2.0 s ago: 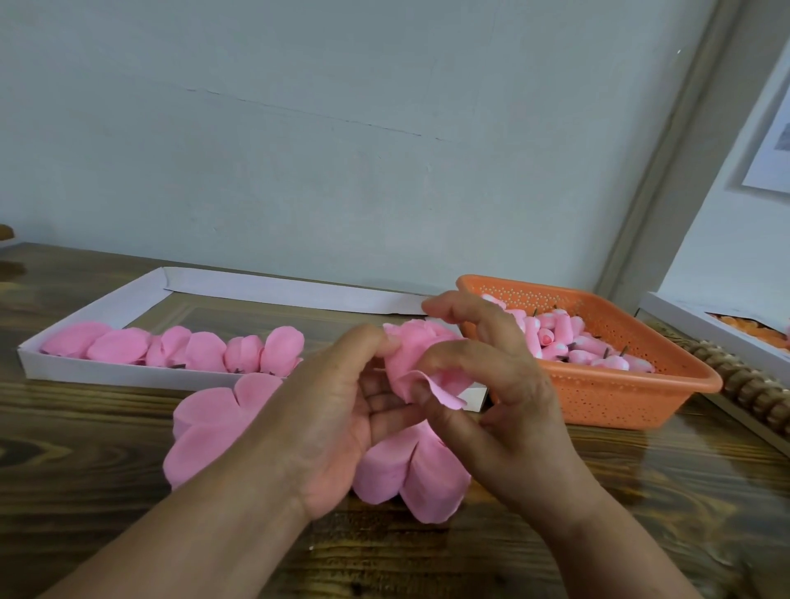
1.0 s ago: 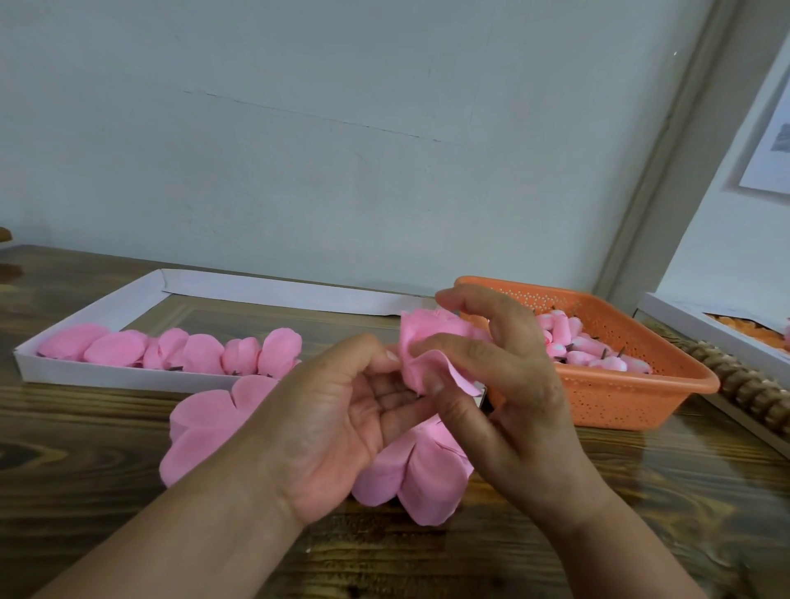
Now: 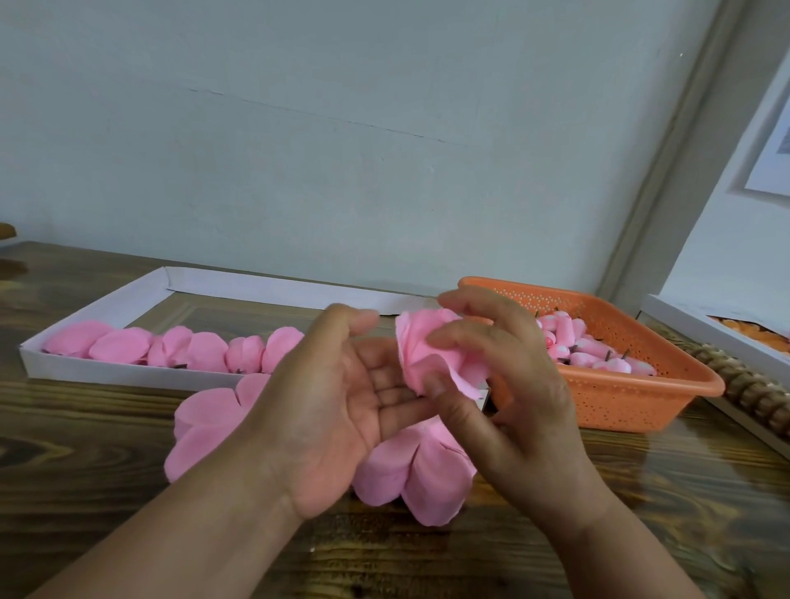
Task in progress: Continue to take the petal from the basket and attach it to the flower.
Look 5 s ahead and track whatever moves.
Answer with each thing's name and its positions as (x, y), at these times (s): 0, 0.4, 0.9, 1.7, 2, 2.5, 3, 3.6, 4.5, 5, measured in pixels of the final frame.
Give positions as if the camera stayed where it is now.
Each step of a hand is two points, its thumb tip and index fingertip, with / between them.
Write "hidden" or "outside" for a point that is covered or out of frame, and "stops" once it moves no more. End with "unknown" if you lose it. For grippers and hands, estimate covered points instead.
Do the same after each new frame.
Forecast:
pink artificial rose: (437, 353) (451, 350) (452, 351) (448, 361) (459, 347) (432, 343) (436, 351) (433, 348) (408, 327) (421, 344)
left hand: (394, 330)/(456, 349) (438, 368)/(448, 371) (445, 371)/(460, 378) (424, 379)/(438, 383) (449, 386)/(470, 372) (422, 350)/(435, 367) (431, 356)/(454, 352) (429, 362)/(448, 355) (417, 342)/(434, 333) (455, 371)/(456, 342)
right hand: (430, 365)/(426, 342) (437, 358)/(432, 338) (435, 367)/(429, 339) (424, 374)/(423, 349) (440, 363)/(436, 335) (446, 381)/(458, 333) (465, 337)/(455, 374) (448, 360)/(459, 375) (421, 367)/(421, 346) (435, 363)/(443, 346)

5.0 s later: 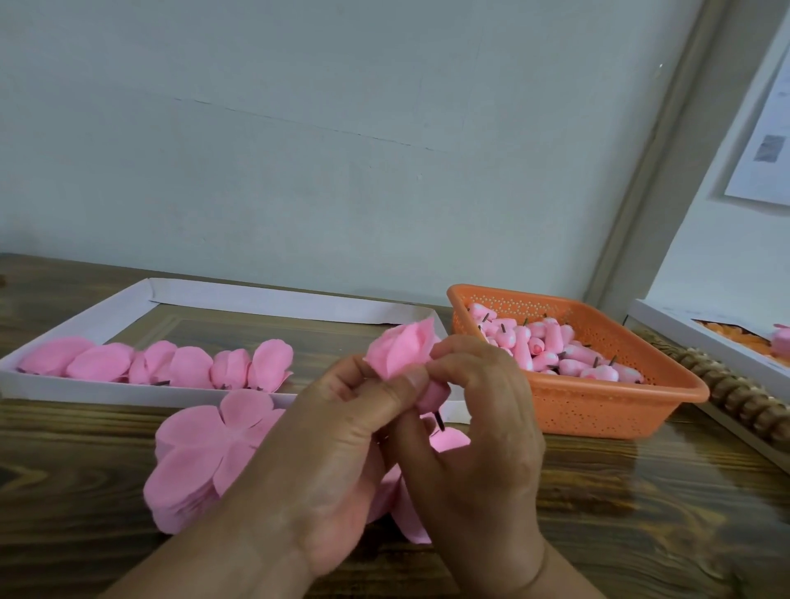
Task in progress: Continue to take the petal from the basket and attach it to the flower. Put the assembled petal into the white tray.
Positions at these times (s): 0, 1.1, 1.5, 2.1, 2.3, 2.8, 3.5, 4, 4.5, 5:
pink artificial rose: (406, 361) (380, 358) (357, 380) (316, 349) (276, 300) (304, 308) (302, 356) (301, 383) (304, 386) (307, 387)
left hand: (439, 391)/(441, 358) (406, 363)/(423, 367) unknown
right hand: (420, 379)/(429, 363) (388, 381)/(390, 357) (375, 407)/(355, 405) (437, 368)/(431, 357) (467, 356)/(463, 343) (464, 360)/(464, 346) stops

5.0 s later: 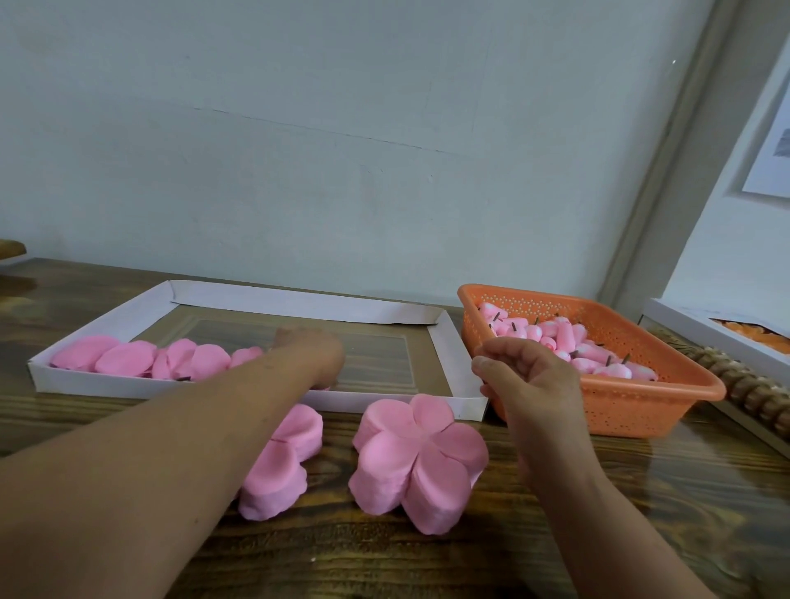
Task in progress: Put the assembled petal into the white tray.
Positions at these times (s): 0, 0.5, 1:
left hand: (310, 368)/(318, 361) (326, 365)/(326, 353) (347, 339)/(344, 341)

